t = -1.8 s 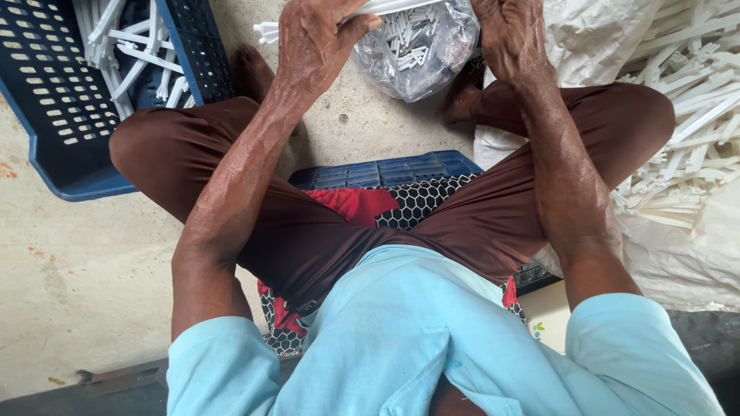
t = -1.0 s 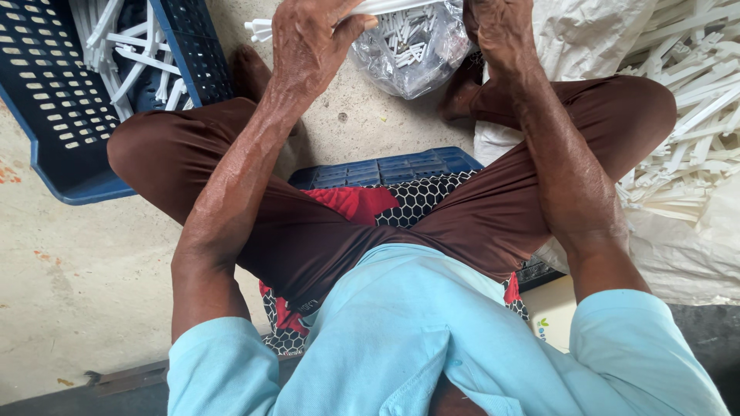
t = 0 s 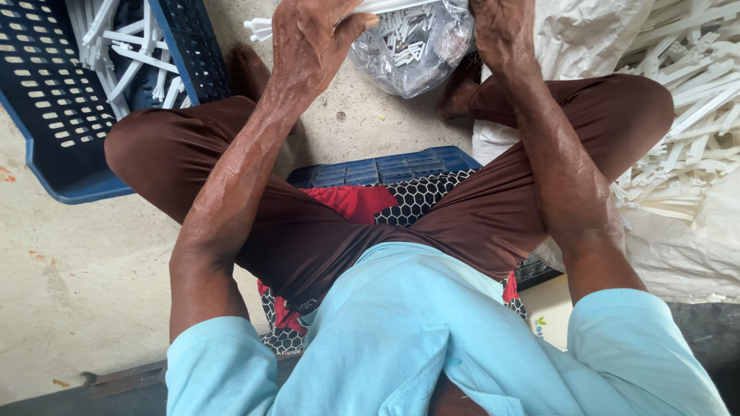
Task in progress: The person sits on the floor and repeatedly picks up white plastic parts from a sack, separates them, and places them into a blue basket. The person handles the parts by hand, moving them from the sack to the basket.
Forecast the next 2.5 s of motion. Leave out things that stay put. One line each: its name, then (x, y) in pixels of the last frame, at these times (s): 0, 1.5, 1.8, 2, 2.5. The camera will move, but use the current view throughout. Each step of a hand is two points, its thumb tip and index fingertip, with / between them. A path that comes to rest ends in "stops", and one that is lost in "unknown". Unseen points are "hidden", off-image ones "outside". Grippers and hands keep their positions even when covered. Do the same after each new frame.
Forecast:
right hand: outside/(472, 1) outside/(470, 13) outside/(473, 10) (479, 2)/(480, 14) outside/(473, 14)

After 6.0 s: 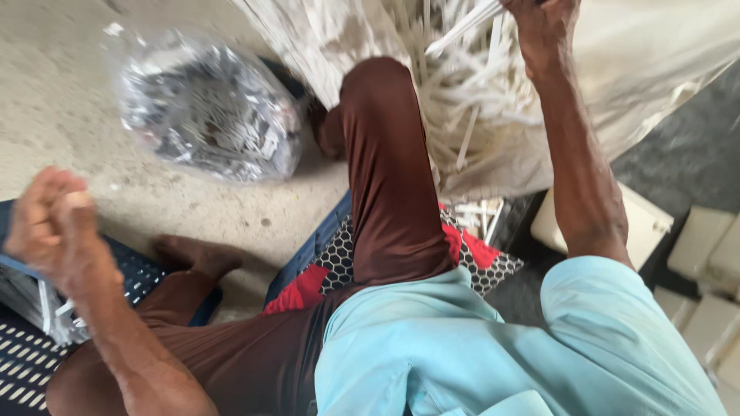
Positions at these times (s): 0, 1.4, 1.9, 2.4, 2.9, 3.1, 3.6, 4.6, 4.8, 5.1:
bunch of white plastic strips: hidden (177, 132) (153, 187) (129, 175) (156, 167) (164, 168) (163, 167) (160, 170) (161, 167) (167, 167)
small white plastic clip: hidden hidden hidden (212, 120) (215, 104) (213, 110) (218, 98) hidden hidden hidden
left hand: (82, 194)/(56, 174) (177, 160)/(150, 146) (138, 151)/(123, 135) (125, 167)/(118, 151) (154, 166)/(154, 154) (157, 168)/(161, 156) (157, 168)/(161, 159) (159, 169)/(165, 167) (158, 171)/(163, 170) (168, 171)/(166, 166)

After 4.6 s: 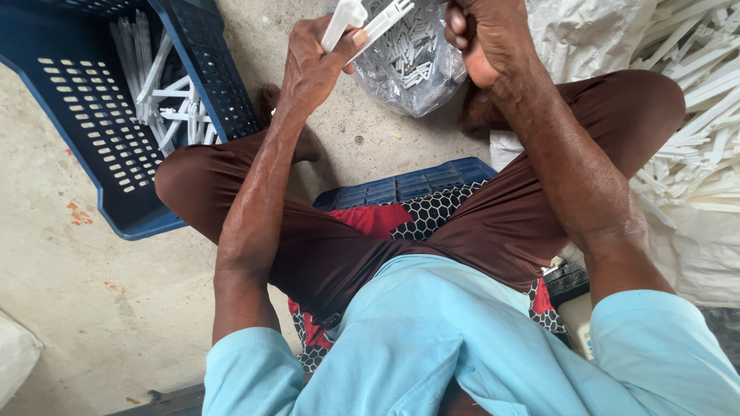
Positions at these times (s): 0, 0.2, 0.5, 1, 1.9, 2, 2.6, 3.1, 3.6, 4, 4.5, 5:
bunch of white plastic strips: (358, 37) (363, 36) (366, 39) (367, 46) (364, 43) (364, 44) (363, 45) (364, 47) (362, 49) stops
left hand: (361, 36)/(361, 37) (362, 37)/(359, 39) (365, 43)/(362, 37) (372, 50)/(366, 30) (376, 49)/(359, 27) (376, 50)/(359, 28) (381, 52)/(357, 43) (382, 54)/(356, 35) stops
right hand: outside (434, 7)/(439, 2) (432, 19)/(435, 17) (434, 20)/(438, 28) (439, 18)/(436, 23) (436, 21)/(431, 27) (442, 18)/(437, 22) (454, 25)/(445, 20) (449, 27)/(444, 18) (445, 23)/(450, 29) (441, 33)/(441, 30) (447, 35)/(443, 25)

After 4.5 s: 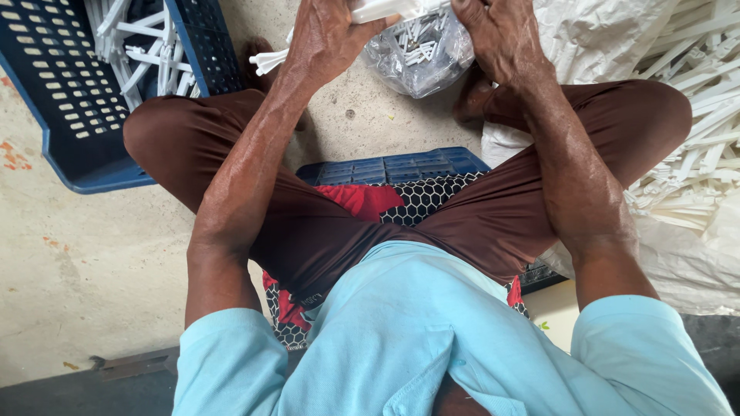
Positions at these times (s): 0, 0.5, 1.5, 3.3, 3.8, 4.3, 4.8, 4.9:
bunch of white plastic strips: (375, 14) (371, 17) (371, 16) hidden outside (369, 1) (372, 2) (375, 3)
left hand: (391, 27)/(365, 11) (393, 28)/(371, 1) (392, 21)/outside outside outside (389, 1)/outside stops
right hand: (463, 8)/(459, 5) (470, 11)/(463, 0) (463, 12)/outside outside outside outside outside outside

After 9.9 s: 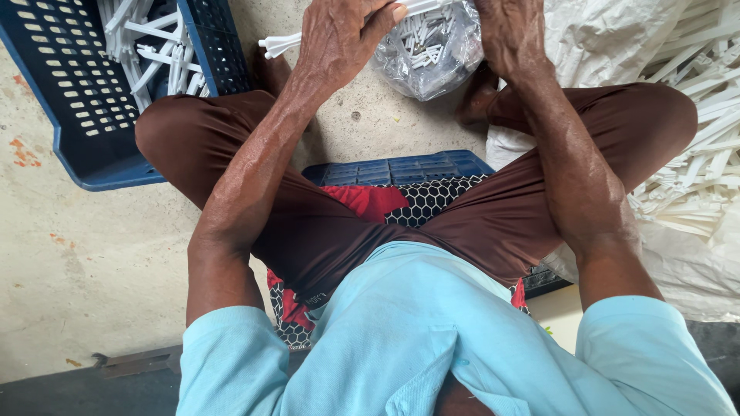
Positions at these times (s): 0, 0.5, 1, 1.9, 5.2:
left hand: (404, 16)/(394, 8) (403, 14)/(390, 10) (407, 16)/(396, 5) (410, 14)/(394, 14) outside

